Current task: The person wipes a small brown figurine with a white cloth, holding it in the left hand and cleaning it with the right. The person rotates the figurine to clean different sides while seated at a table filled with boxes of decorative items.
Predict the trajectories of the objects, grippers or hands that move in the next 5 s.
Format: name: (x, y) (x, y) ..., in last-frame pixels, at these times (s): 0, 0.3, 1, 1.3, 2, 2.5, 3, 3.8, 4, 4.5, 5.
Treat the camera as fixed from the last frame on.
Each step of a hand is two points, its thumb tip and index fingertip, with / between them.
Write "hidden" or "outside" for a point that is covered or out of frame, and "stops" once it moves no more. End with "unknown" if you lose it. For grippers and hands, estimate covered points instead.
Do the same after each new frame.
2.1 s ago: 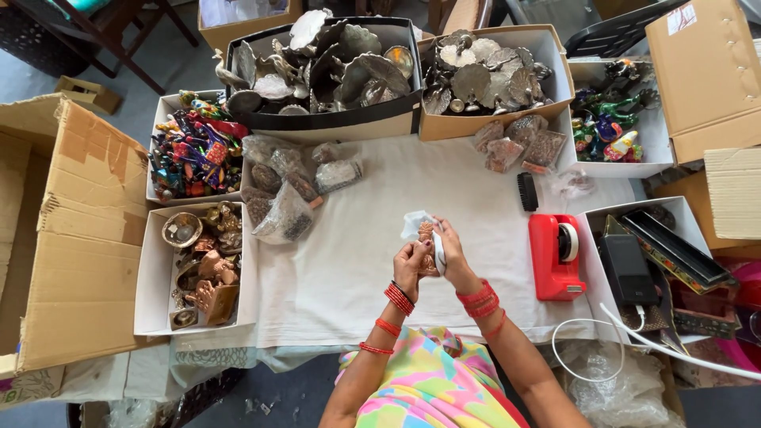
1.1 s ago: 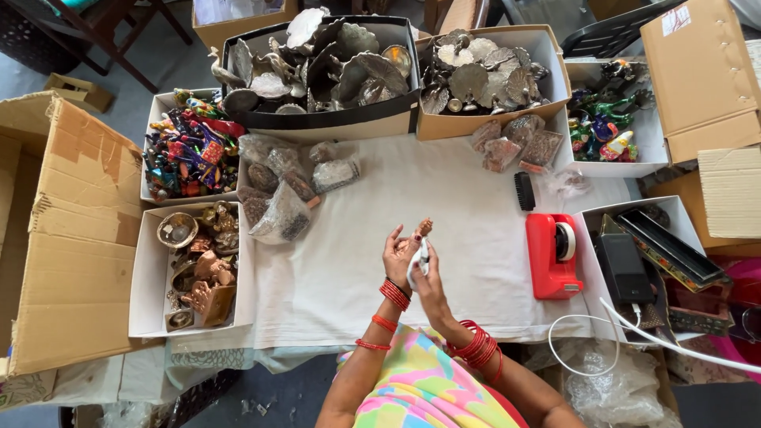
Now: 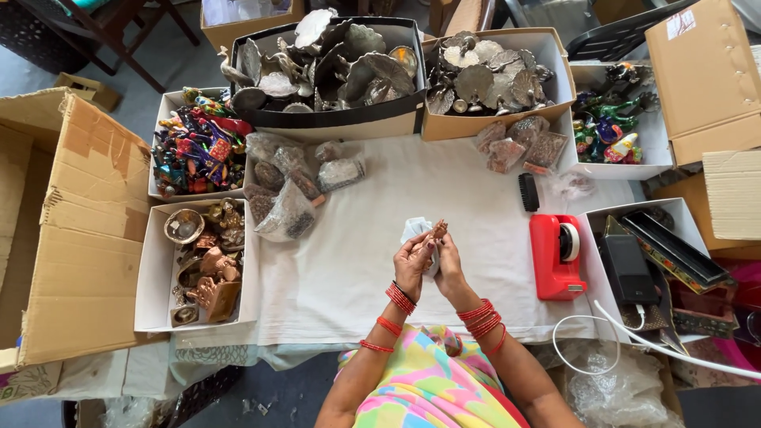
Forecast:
small copper-brown figurine: (432, 239) (414, 233) (411, 232) (426, 236) (419, 235) (418, 238) (418, 238) (429, 250) (414, 238) (428, 247) (413, 249)
white cloth: (420, 239) (420, 262) (417, 260) (422, 238) (428, 232) (429, 232) (429, 228) (425, 212) (420, 241) (424, 214) (417, 227)
left hand: (430, 244)/(429, 232) (412, 234)/(412, 227) (409, 235)/(410, 228) (422, 241)/(425, 232) (405, 244)/(418, 239) (401, 233)/(419, 228) (403, 232)/(418, 225) (418, 242)/(430, 242) (404, 241)/(415, 234) (420, 240)/(430, 242) (403, 238)/(413, 235)
right hand: (438, 238)/(432, 232) (427, 260)/(427, 244) (424, 260)/(424, 245) (437, 240)/(435, 231) (441, 246)/(433, 235) (440, 244)/(434, 235) (432, 245)/(431, 237) (432, 210)/(432, 206) (420, 257)/(419, 243) (429, 220)/(426, 209) (421, 251)/(414, 236)

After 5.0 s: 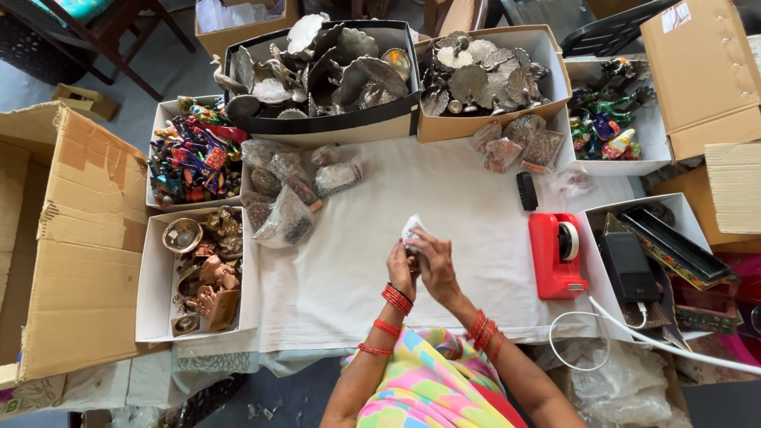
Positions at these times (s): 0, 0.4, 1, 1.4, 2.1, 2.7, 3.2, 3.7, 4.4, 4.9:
small copper-brown figurine: (411, 254) (422, 252) (429, 247) (423, 256) (410, 248) (404, 237) (430, 248) (407, 243) (411, 240) (414, 244)
white cloth: (414, 233) (422, 220) (423, 229) (425, 216) (415, 238) (414, 244) (427, 211) (412, 238) (418, 253) (430, 250)
left hand: (401, 243)/(411, 241) (414, 244)/(422, 252) (421, 244)/(430, 248) (415, 248)/(424, 250) (400, 244)/(409, 244) (395, 240)/(404, 241) (418, 247)/(425, 250) (399, 241)/(404, 233) (398, 240)/(406, 241) (399, 240)/(409, 235)
right hand: (419, 257)/(411, 242) (425, 234)/(419, 219) (440, 219)/(432, 214) (421, 237)/(420, 226) (422, 261)/(419, 239) (422, 262)/(421, 239) (443, 222)/(441, 208) (422, 261)/(413, 246) (429, 269)/(419, 256) (438, 258)/(431, 250)

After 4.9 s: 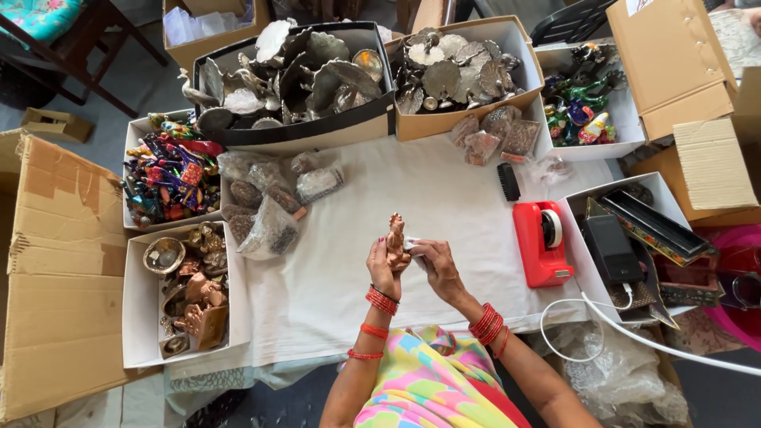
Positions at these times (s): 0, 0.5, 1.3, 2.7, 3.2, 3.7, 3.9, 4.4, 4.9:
small copper-brown figurine: (396, 241) (394, 238) (393, 240) (389, 241) (390, 243) (377, 249) (385, 248) (402, 241) (394, 238)
white cloth: (411, 246) (400, 251) (401, 251) (386, 260) (393, 262) (383, 271) (381, 271) (397, 255) (404, 238)
left hand: (381, 238)/(390, 233) (380, 240)/(389, 236) (380, 241)/(389, 237) (377, 243)/(389, 236) (378, 246)/(389, 238) (365, 252)/(381, 246) (370, 252)/(386, 245) (389, 242)/(404, 234) (380, 234)/(395, 229)
right hand: (420, 254)/(413, 247) (411, 258)/(398, 251) (410, 261)/(401, 250) (396, 267)/(386, 266) (405, 272)/(394, 271) (395, 281)/(385, 278) (392, 283)/(379, 281) (404, 265)/(395, 263) (413, 249)/(406, 243)

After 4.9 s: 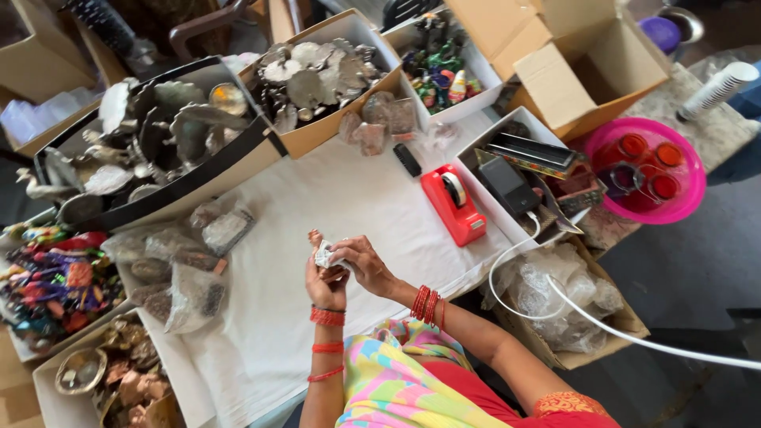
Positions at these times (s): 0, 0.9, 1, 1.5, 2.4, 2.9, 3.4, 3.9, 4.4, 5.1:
small copper-brown figurine: (325, 257) (316, 247) (320, 249) (308, 248) (310, 246) (314, 244) (313, 248) (318, 248) (327, 249) (321, 300)
white cloth: (328, 256) (319, 246) (325, 235) (322, 256) (321, 261) (320, 248) (317, 249) (320, 249) (318, 271) (425, 199)
left hand: (309, 257)/(323, 248) (303, 254)/(316, 244) (301, 252)/(314, 240) (298, 256)/(312, 239) (304, 254)/(311, 239) (307, 253)/(310, 233) (309, 253)/(309, 235) (312, 258)/(316, 241) (327, 259)/(334, 246) (313, 293)/(325, 294)
right hand: (341, 263)/(331, 260) (333, 261)/(318, 258) (336, 245)/(325, 239) (334, 274)/(317, 272) (334, 277)/(320, 279) (329, 270)/(316, 270) (328, 272)/(315, 270) (334, 272)/(321, 273) (338, 280)/(325, 278) (459, 191)/(437, 183)

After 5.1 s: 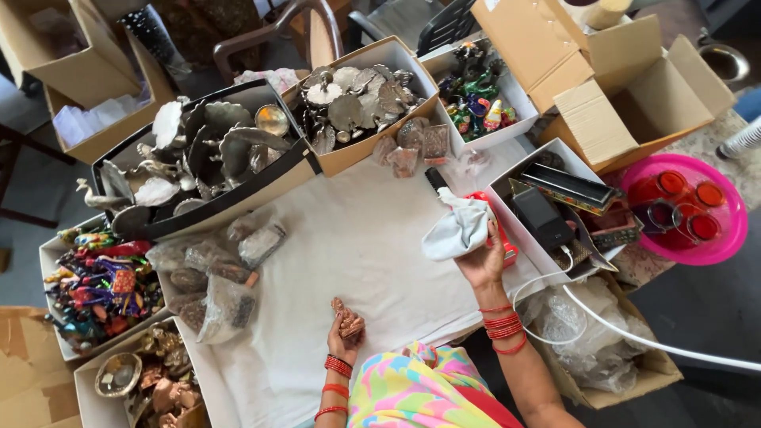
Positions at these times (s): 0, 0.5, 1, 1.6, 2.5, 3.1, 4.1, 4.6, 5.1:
small copper-brown figurine: (347, 320) (351, 312) (366, 305) (370, 273) (359, 278) (360, 282) (392, 285) (364, 285) (374, 292)
white cloth: (458, 228) (461, 256) (366, 280) (367, 257) (362, 282) (365, 290) (390, 276) (366, 297) (364, 286)
left hand: (339, 312)/(351, 313) (340, 305)/(354, 302) (344, 286)/(364, 281) (363, 278)/(371, 271) (354, 290)/(362, 273) (364, 290)/(374, 278) (380, 291)/(385, 275) (351, 296)/(360, 267) (356, 299)/(374, 280)
right hand: (493, 222)/(470, 212) (489, 249)/(473, 234) (377, 291)/(374, 269) (380, 255)/(376, 252) (370, 300)/(369, 285) (377, 313)/(373, 299) (400, 265)/(397, 258) (373, 326)/(361, 312) (372, 290)/(366, 277)

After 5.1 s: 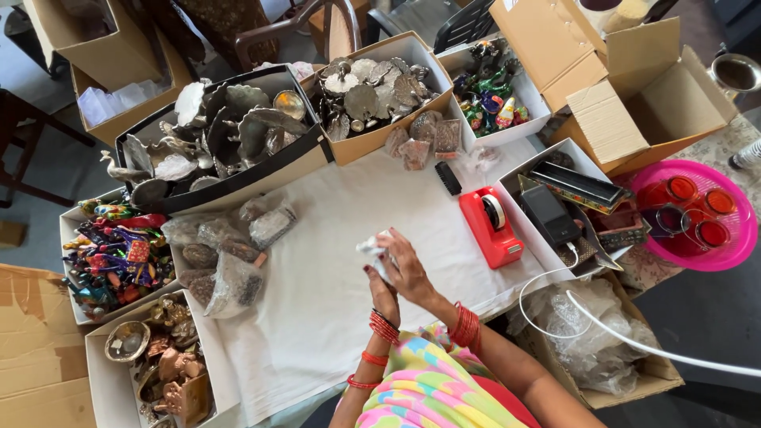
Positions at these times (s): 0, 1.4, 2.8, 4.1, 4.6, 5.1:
small copper-brown figurine: (382, 264) (373, 249) (380, 256) (377, 252) stops
white cloth: (375, 251) (375, 269) (383, 242) (386, 257) stops
left hand: (364, 269)/(382, 253) (366, 260)/(372, 250) (367, 254)/(378, 251) (365, 256)/(375, 248) (360, 258)/(368, 249) (359, 255)/(368, 247)
right hand: (382, 255)/(377, 242) (384, 279)/(375, 267) (387, 248)/(373, 239) (392, 263)/(384, 250) (390, 261)/(380, 250) (388, 262)/(377, 254)

